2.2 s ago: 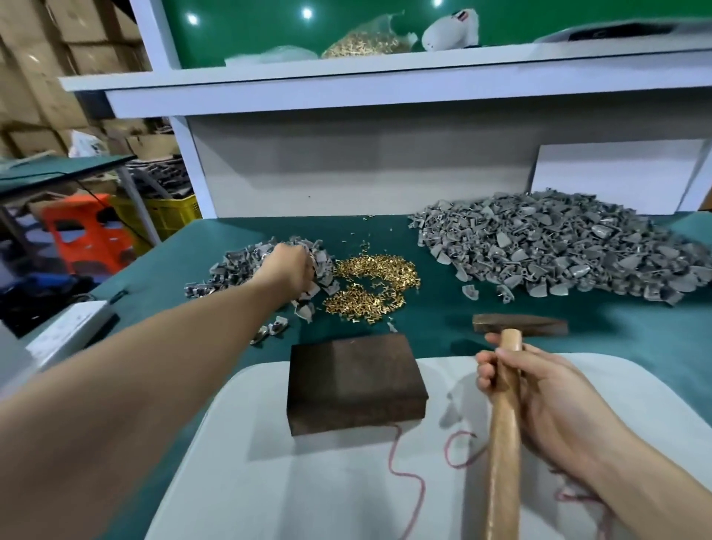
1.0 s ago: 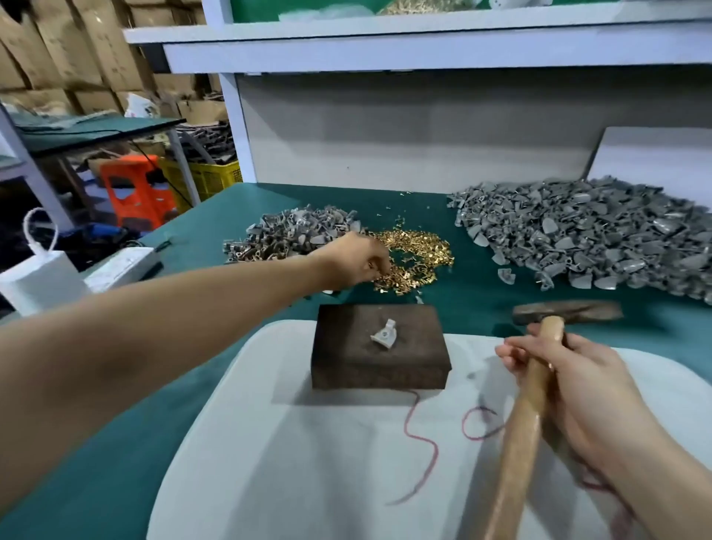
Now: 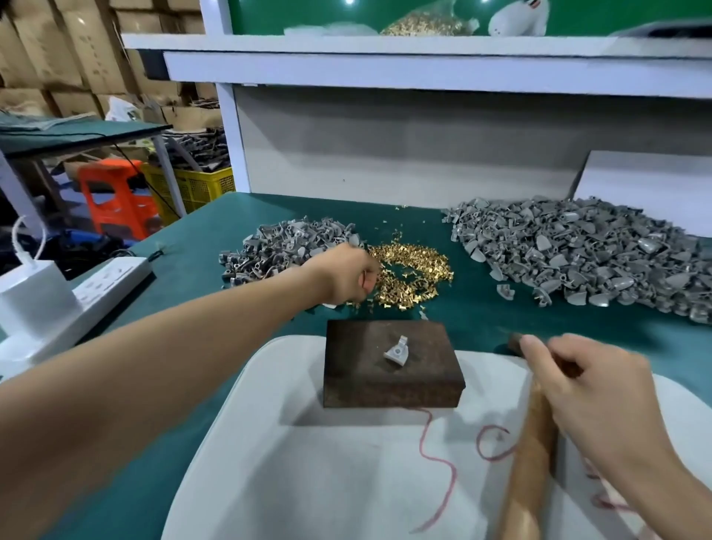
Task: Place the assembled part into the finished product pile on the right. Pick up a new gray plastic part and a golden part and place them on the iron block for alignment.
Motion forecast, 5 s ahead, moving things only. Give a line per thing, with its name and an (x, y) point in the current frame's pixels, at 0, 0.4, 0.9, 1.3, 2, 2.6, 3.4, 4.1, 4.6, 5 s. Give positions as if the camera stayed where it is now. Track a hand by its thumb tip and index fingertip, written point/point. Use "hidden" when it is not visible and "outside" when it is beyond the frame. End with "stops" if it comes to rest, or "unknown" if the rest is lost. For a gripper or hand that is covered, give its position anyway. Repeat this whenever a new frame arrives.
wooden-handled hammer: (536, 434) (503, 420) stops
small gray plastic part: (397, 352) (397, 352) (397, 352) (404, 345) (394, 342) (398, 346) (397, 340) (392, 338) (369, 335) (367, 334)
tiny golden pin: hidden (413, 279) (387, 306) (410, 328) (431, 281) (415, 310) (413, 318) (412, 320) (407, 304) (393, 316)
left hand: (353, 284)/(364, 291) (404, 286)/(411, 278) (375, 317)/(381, 299) (397, 349)/(398, 327) (397, 335)/(389, 302) (376, 338)/(391, 311) (378, 341)/(383, 328) (369, 327)/(370, 338) (258, 302)/(240, 261) (363, 337)/(371, 319)
right hand: (519, 332)/(572, 389) (413, 277)/(405, 278) (387, 316)/(390, 314) (408, 320)/(409, 324) (428, 285)/(423, 285) (412, 303)/(412, 317) (409, 310)/(414, 323) (408, 311)/(412, 325) (404, 296)/(399, 309) (393, 310)/(391, 320)

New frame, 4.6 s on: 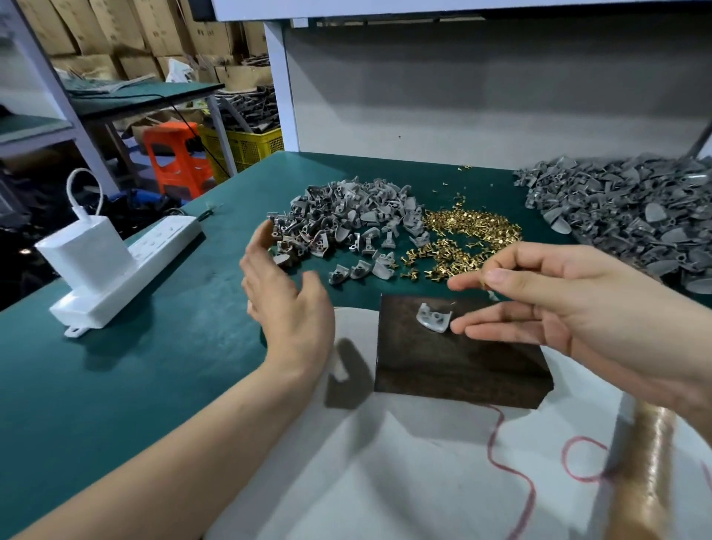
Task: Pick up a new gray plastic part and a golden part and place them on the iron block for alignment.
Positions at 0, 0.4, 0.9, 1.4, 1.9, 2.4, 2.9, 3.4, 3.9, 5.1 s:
tiny golden pin: (484, 284) (465, 298) (462, 303) (442, 314) (441, 315) (448, 319) stops
left hand: (304, 270)/(286, 224) (425, 320)/(434, 298) (420, 315)/(427, 308) (441, 321)/(443, 308) (440, 315)/(440, 303) (460, 329)/(454, 314) (451, 329)/(459, 298) (450, 338)/(458, 301) (455, 338)/(452, 299) (455, 339)/(461, 294)
right hand: (481, 275)/(473, 290) (464, 291)/(463, 302) (458, 295)/(457, 309) (441, 309)/(439, 322) (434, 317)/(440, 330) (439, 321)/(439, 318) (444, 319)/(446, 326) (440, 323)/(444, 330) (441, 317)/(441, 318) (444, 321)/(449, 332)

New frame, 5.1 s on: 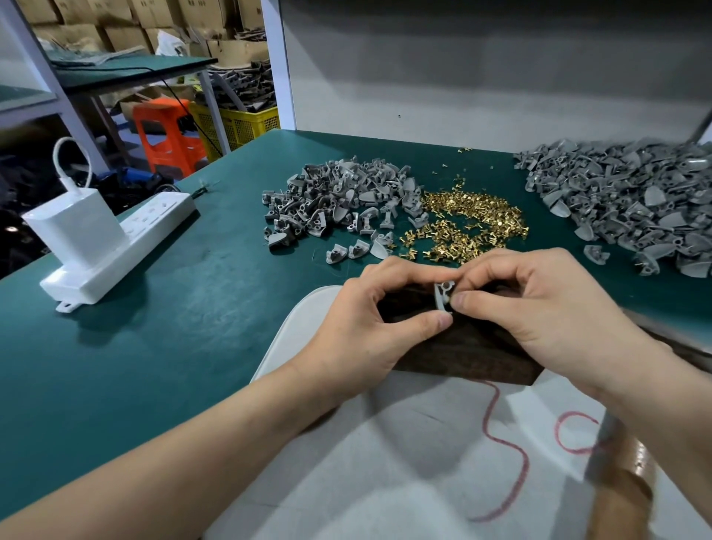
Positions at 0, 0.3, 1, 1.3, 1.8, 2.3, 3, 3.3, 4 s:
right hand: (443, 299)/(448, 309) (442, 300)/(449, 310) (467, 289)/(444, 299) (444, 298)/(441, 297) (443, 298)/(442, 299) (444, 296)/(447, 304) stops

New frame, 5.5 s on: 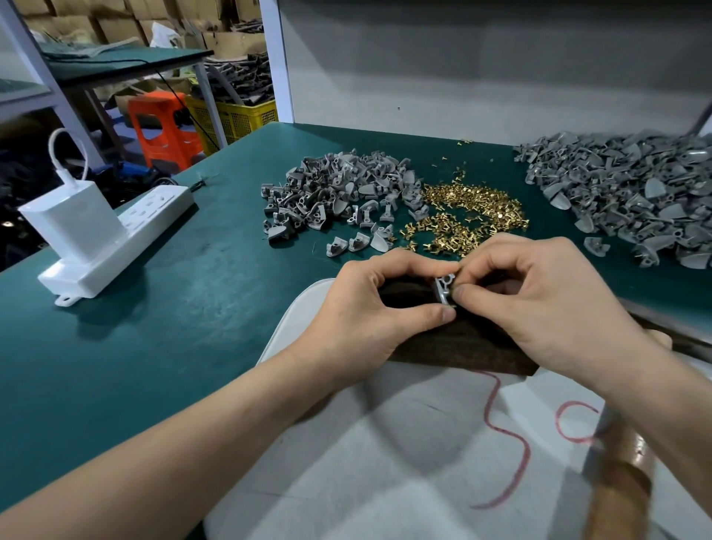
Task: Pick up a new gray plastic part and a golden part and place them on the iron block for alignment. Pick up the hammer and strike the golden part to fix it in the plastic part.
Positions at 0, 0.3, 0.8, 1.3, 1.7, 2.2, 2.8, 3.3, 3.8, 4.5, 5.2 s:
wooden-handled hammer: (626, 445) (626, 445) (626, 445) (626, 445) (622, 471) outside (633, 533) outside outside (670, 496) (633, 465)
small gray plastic part: (445, 288) (445, 288) (441, 286) (433, 280) (431, 292) (431, 296) (440, 298) (437, 300) (437, 294) (439, 295) (477, 270)
tiny golden pin: (452, 292) (451, 292) (452, 290) (442, 281) (440, 293) (435, 291) (442, 292) (439, 291) (437, 290) (439, 292) hidden
left hand: (453, 313)/(463, 268) (453, 316)/(463, 269) (452, 310)/(456, 272) (440, 302)/(442, 265) (448, 305)/(441, 268) (414, 291)/(429, 276) (426, 297)/(421, 297) (423, 294)/(419, 299) (424, 292)/(419, 299) (426, 293)/(421, 301) (467, 253)/(473, 269)
right hand: (447, 292)/(451, 299) (447, 292)/(451, 299) (473, 264)/(453, 276) (426, 311)/(432, 225) (588, 367)/(680, 414) (643, 342)/(649, 331) (483, 251)/(513, 332) (475, 238)/(508, 325) (492, 191)/(523, 289) (521, 231)/(543, 307) (617, 359)/(623, 346)

